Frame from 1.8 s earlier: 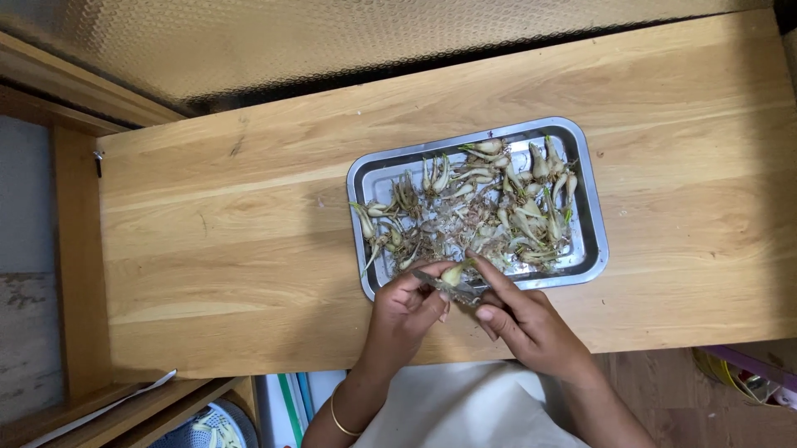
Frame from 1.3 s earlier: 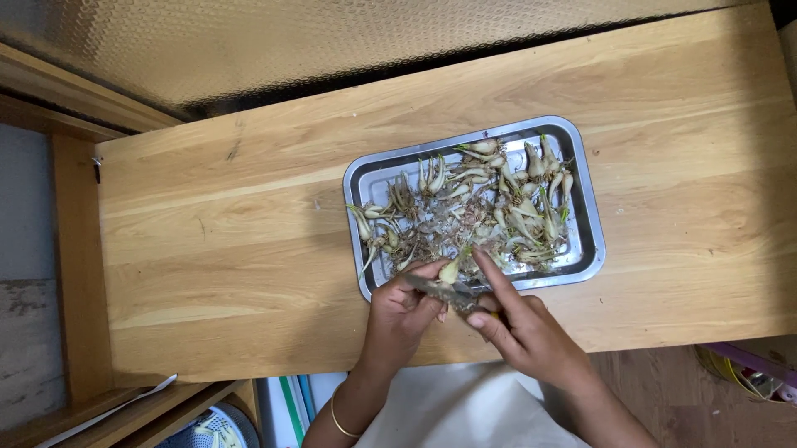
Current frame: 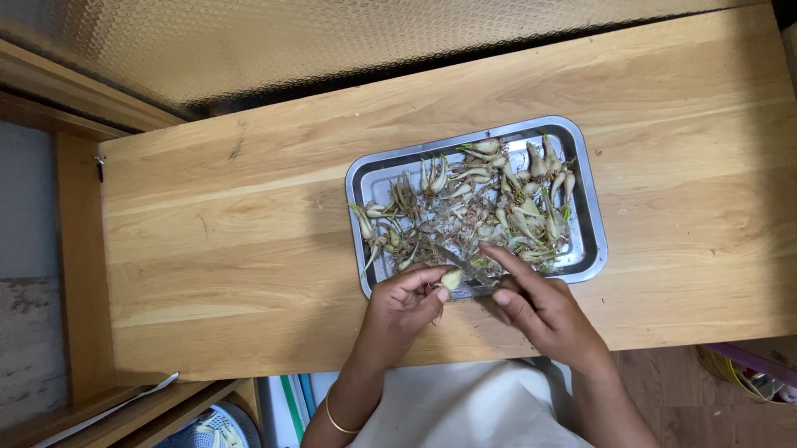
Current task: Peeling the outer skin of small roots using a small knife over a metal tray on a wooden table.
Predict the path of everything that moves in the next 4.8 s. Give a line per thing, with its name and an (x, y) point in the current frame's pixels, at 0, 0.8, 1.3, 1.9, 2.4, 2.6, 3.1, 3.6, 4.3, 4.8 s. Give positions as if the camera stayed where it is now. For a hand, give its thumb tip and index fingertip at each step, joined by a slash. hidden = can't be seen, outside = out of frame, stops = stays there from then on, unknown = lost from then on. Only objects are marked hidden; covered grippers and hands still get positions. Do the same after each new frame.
small knife: (471, 271) (466, 274) (453, 298) (452, 300) (450, 293) (471, 272) (481, 275) (485, 277) (484, 264) (497, 270)
left hand: (447, 294)/(456, 270) (444, 291)/(451, 270) (430, 297)/(447, 268) (436, 299)/(452, 272) (436, 296)/(447, 270) (447, 296)/(452, 276) (447, 293)/(449, 272) (444, 291)/(448, 266) (442, 299)/(455, 280) (441, 298)/(454, 284)
right hand: (500, 295)/(485, 247) (494, 297)/(483, 248) (486, 318)/(479, 250) (480, 315)/(467, 256) (476, 314)/(476, 245) (493, 295)/(478, 251) (498, 298)/(498, 238) (500, 297)/(500, 236) (504, 294)/(491, 253) (519, 303)/(514, 251)

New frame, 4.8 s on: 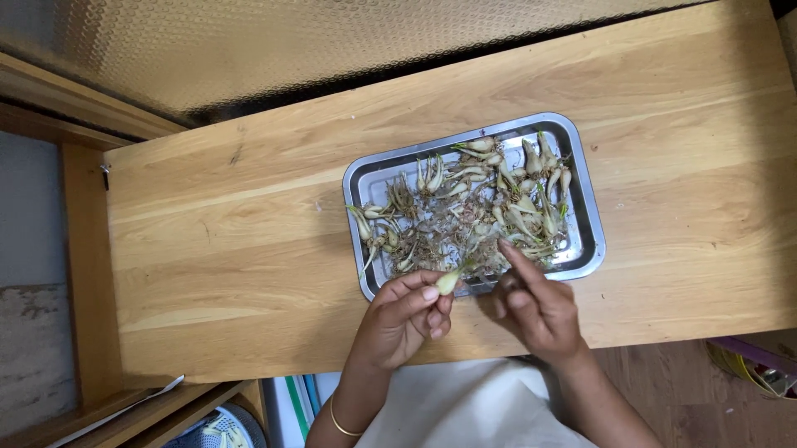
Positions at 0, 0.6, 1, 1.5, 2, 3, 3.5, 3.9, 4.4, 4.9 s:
small knife: (491, 266) (477, 270) (448, 291) (460, 287) (482, 276) (467, 291) (463, 286) (459, 287) (459, 278) (467, 273)
small pale root bulb: (448, 281) (454, 281) (436, 256) (459, 266) (473, 271) (464, 273) (466, 269) (463, 265) stops
left hand: (436, 295)/(450, 282) (453, 297)/(460, 277) (437, 272)/(436, 230) (437, 273)/(450, 258) (447, 294)/(462, 281) (446, 293)/(456, 292) (449, 290)/(461, 303) (443, 284)/(456, 290) (442, 282)/(452, 278) (439, 283)/(447, 265)
right hand: (512, 299)/(507, 247) (502, 294)/(484, 253) (467, 312)/(463, 279) (484, 307)/(484, 243) (506, 295)/(483, 253) (492, 308)/(482, 247) (485, 306)/(479, 242) (491, 307)/(483, 245) (483, 301)/(482, 237) (488, 294)/(472, 249)

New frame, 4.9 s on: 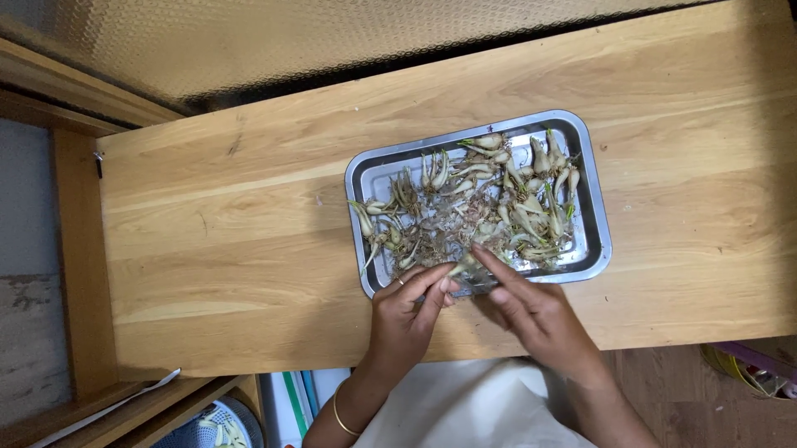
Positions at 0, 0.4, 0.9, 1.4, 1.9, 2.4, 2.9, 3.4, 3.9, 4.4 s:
small knife: (473, 274) (469, 280) (493, 267) (489, 281) (491, 288) (517, 243) (478, 278) (465, 285) (478, 281) (480, 260)
small pale root bulb: (466, 263) (467, 263) (467, 268) (473, 283) (471, 270) (467, 255) (469, 256) (472, 261) (472, 262) (470, 271)
left hand: (445, 284)/(453, 266) (444, 282)/(456, 283) (447, 284)/(455, 270) (448, 296)/(456, 291) (453, 289)/(470, 284) (452, 282)/(469, 271) (453, 285)/(468, 271) (455, 288)/(465, 297) (458, 292)/(467, 275) (457, 293)/(469, 277)
right hand: (495, 296)/(479, 250) (493, 300)/(481, 247) (515, 280)/(493, 244) (510, 308)/(484, 273) (515, 317)/(502, 262) (534, 248)/(511, 243) (494, 296)/(494, 230) (488, 306)/(485, 241) (499, 300)/(488, 250) (505, 291)/(486, 251)

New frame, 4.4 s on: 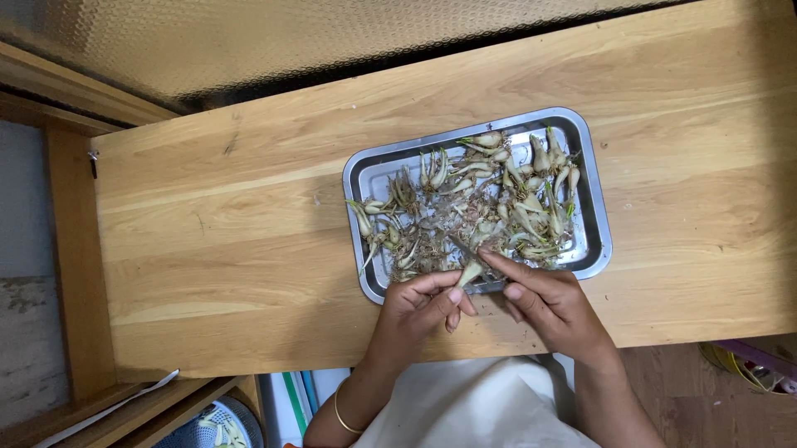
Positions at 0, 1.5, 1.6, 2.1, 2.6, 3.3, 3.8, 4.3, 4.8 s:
small knife: (481, 260) (517, 264) (476, 291) (512, 251) (553, 229) (472, 273) (475, 289) (462, 285) (464, 266)
small pale root bulb: (471, 270) (466, 260) (468, 260) (471, 265) (472, 270) (474, 259) (476, 260) (470, 258) (469, 254)
left hand: (458, 293)/(469, 277) (449, 286)/(462, 264) (450, 286)/(462, 263) (451, 285)/(464, 264) (449, 286)/(463, 271) (458, 288)/(460, 265) (458, 290)/(465, 270) (455, 289)/(462, 270) (455, 290)/(452, 258)
right hand: (507, 290)/(487, 251) (538, 296)/(528, 256) (499, 315)/(502, 258) (525, 281)/(524, 230) (561, 238)/(566, 204) (496, 300)/(494, 245) (494, 309)/(498, 245) (484, 315)/(486, 263) (483, 309)/(487, 271)

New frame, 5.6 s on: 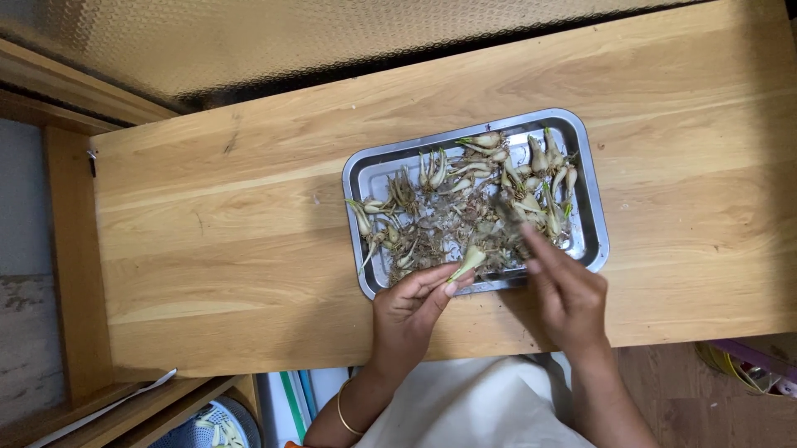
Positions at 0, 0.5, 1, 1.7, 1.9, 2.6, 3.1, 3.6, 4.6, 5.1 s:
small knife: (516, 233) (466, 280) (487, 268) (487, 265) (487, 261) (482, 258) (488, 283) (470, 280) (452, 284) (455, 279)
small pale root bulb: (472, 259) (473, 262) (470, 262) (470, 260) (470, 262) (468, 273) (477, 286) (477, 260) (462, 261) (461, 261)
left hand: (455, 288)/(459, 265) (449, 287)/(455, 275) (447, 288)/(454, 276) (450, 290)/(453, 280) (449, 291)/(455, 278) (444, 297)/(449, 289) (452, 284)/(477, 282) (461, 283)/(461, 310) (448, 289)/(454, 269) (450, 288)/(455, 282)
right hand: (530, 262)/(533, 235) (489, 304)/(492, 242) (507, 295)/(492, 251) (506, 292)/(489, 246) (511, 292)/(491, 248) (510, 293)/(491, 254) (524, 301)/(495, 272) (493, 306)/(497, 241) (478, 312)/(480, 244) (482, 307)/(477, 251)

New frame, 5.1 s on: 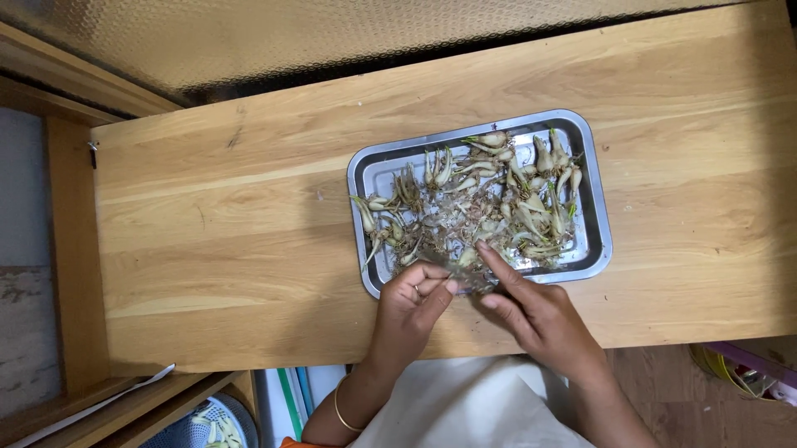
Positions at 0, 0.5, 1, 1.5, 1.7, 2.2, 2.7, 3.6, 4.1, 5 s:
small knife: (461, 275) (465, 266) (475, 275) (482, 271) (468, 263) (497, 255) (488, 261) (479, 287) (497, 244) (488, 253)
small pale root bulb: (467, 258) (469, 259) (457, 262) (454, 262) (457, 265) (456, 262) (464, 269) (464, 281) (462, 279) (455, 250)
left hand: (456, 285)/(461, 278) (459, 284)/(459, 273) (453, 274)/(463, 253) (450, 273)/(462, 251) (450, 278)/(462, 262) (450, 274)/(464, 252) (454, 279)/(474, 257) (451, 290)/(473, 275) (445, 286)/(469, 268) (441, 260)/(459, 246)
right hand: (487, 304)/(484, 247) (493, 295)/(485, 243) (501, 298)/(492, 242) (506, 292)/(502, 233) (491, 291)/(473, 252) (509, 266)/(493, 250) (511, 283)/(487, 251) (517, 306)/(487, 273) (517, 277)/(503, 240) (496, 268)/(490, 283)

